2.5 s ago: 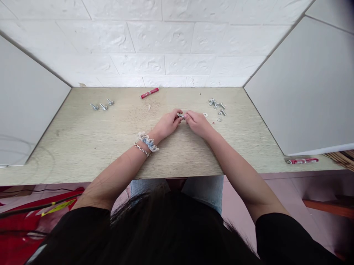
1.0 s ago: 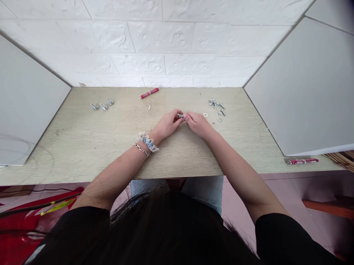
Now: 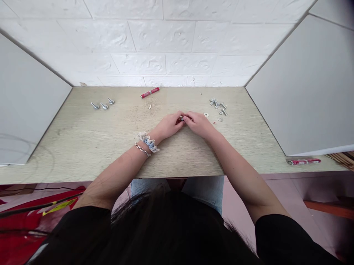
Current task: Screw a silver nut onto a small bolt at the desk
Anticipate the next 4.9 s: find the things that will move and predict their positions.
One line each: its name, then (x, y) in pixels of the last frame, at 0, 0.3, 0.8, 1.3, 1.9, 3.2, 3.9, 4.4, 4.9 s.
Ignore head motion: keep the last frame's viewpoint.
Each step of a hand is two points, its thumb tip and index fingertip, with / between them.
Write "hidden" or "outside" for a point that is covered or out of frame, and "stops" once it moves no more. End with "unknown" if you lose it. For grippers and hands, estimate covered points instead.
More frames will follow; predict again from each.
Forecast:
right hand: (184, 118)/(182, 122) (184, 117)/(182, 121) (184, 117)/(182, 120) (183, 118)/(182, 121) (183, 118)/(181, 117) (185, 119)/(184, 124) (180, 128)/(182, 127) (182, 124)/(185, 126) (183, 121)/(183, 123)

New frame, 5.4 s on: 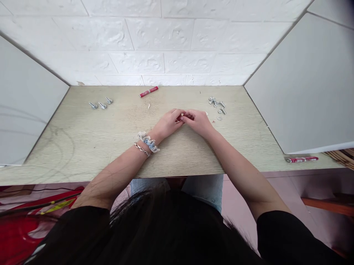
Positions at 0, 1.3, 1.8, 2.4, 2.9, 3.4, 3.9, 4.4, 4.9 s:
left hand: (182, 121)/(186, 116) (179, 111)/(183, 110) (180, 110)/(183, 109) (180, 109)/(181, 112) (183, 118)/(181, 115) (184, 117)/(184, 114) stops
right hand: (181, 118)/(183, 121) (182, 117)/(179, 114) (182, 116)/(180, 114) (182, 117)/(182, 119) (184, 115)/(183, 119) stops

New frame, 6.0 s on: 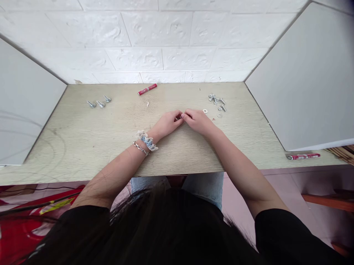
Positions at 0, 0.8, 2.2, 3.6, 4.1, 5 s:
left hand: (182, 119)/(183, 121) (184, 120)/(183, 122) (181, 110)/(181, 111) (183, 112)/(182, 113) stops
right hand: (182, 115)/(188, 121) (182, 115)/(188, 122) (180, 118)/(182, 114) (182, 117)/(179, 117) (183, 118)/(181, 121) (182, 118)/(180, 115)

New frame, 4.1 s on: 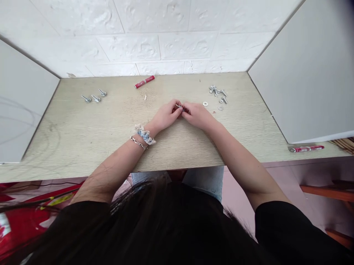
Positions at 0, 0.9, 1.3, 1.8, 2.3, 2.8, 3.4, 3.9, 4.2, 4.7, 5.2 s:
silver nut: (182, 108) (183, 108) (182, 107) (182, 106) (181, 103) (181, 103) (180, 101) (181, 102) (181, 106) (181, 104) (182, 107)
left hand: (181, 109)/(182, 109) (181, 108)/(181, 107) (180, 107)/(180, 107) (179, 106)/(180, 106) (178, 103)/(178, 102) (179, 103)/(179, 103) (177, 100)/(178, 101) (179, 101)/(178, 103) (180, 104)/(180, 106) stops
right hand: (182, 112)/(180, 115) (181, 112)/(179, 109) (181, 111)/(180, 109) (180, 110)/(177, 108) (180, 108)/(182, 102) (180, 103)/(181, 106) (181, 104)/(183, 105) (181, 106)/(182, 104) (181, 103)/(182, 112) (180, 107)/(181, 106) (182, 102)/(184, 111)

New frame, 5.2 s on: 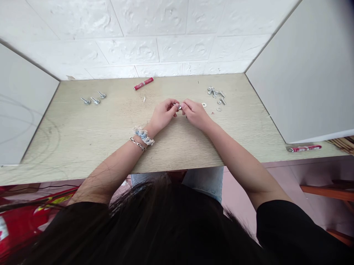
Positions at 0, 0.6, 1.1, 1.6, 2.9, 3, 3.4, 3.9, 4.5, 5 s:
left hand: (178, 105)/(179, 107) (179, 112)/(182, 112) (179, 114)/(183, 112) (178, 114)/(182, 112) (179, 114)/(183, 112) (179, 113)/(183, 112) (178, 110)/(181, 110) (178, 109)/(181, 109) stops
right hand: (180, 104)/(183, 112) (182, 110)/(185, 117) (182, 111)/(183, 118) (183, 111)/(183, 118) (183, 111)/(182, 118) (184, 112)/(182, 118) (181, 113)/(180, 114) (181, 113)/(179, 111) (179, 113)/(179, 111) (179, 111)/(178, 112)

